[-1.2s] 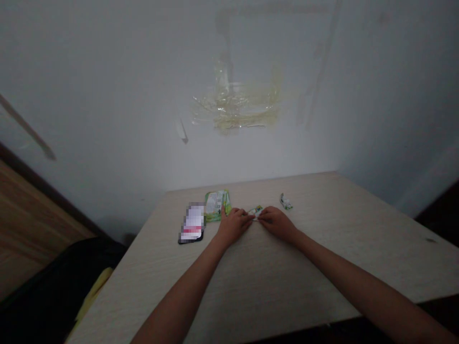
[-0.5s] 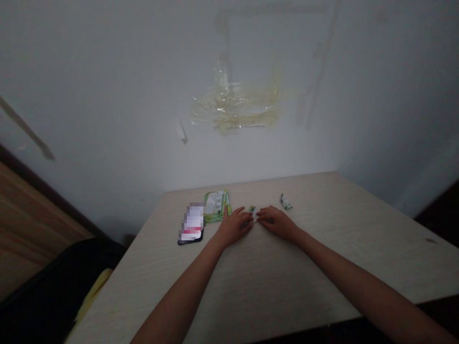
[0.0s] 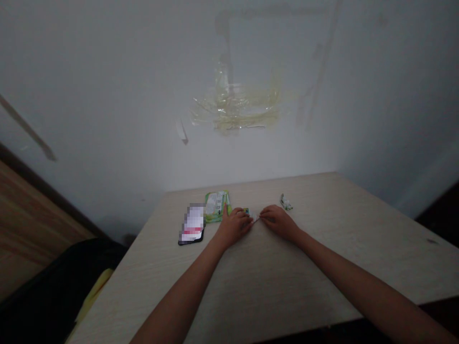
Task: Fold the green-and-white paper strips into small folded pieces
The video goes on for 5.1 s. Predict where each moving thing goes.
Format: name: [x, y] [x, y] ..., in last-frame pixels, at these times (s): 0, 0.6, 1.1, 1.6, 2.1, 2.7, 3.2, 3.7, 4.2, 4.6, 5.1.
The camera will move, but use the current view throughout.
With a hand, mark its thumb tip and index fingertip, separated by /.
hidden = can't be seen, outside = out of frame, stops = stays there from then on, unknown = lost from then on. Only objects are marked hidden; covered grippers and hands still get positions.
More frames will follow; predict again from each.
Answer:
right hand: [263, 219]/[258, 218] [261, 225]/[253, 224] [262, 225]/[253, 222] [262, 226]/[251, 222] [262, 227]/[251, 223] [263, 227]/[251, 223] [264, 227]/[251, 225] stops

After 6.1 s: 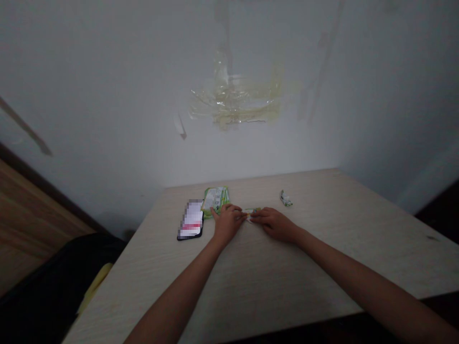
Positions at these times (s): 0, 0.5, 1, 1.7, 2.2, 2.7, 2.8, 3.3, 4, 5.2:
left hand: [246, 216]/[248, 215] [248, 218]/[249, 215] [247, 218]/[249, 216] [248, 218]/[248, 216] [248, 220]/[249, 219] [247, 227]/[251, 222] [247, 228]/[251, 222] [247, 231]/[252, 224] [248, 231]/[254, 223] [248, 227]/[253, 221]

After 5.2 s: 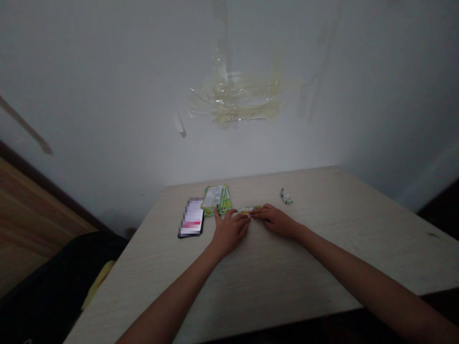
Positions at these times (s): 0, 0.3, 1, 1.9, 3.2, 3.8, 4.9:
left hand: [248, 225]/[253, 219] [248, 227]/[252, 220] [249, 226]/[253, 217] [248, 228]/[251, 219] [246, 229]/[252, 221] [248, 230]/[254, 224] [241, 220]/[243, 213]

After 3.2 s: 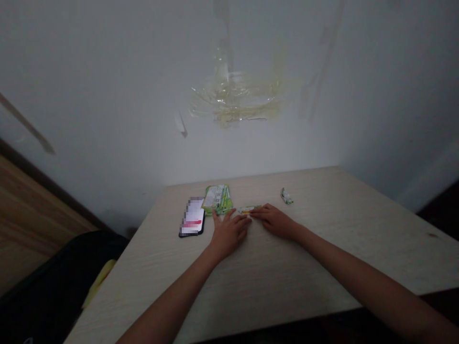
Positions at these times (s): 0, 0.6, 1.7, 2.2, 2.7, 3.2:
left hand: [246, 229]/[253, 220] [249, 230]/[254, 223] [242, 220]/[244, 213] stops

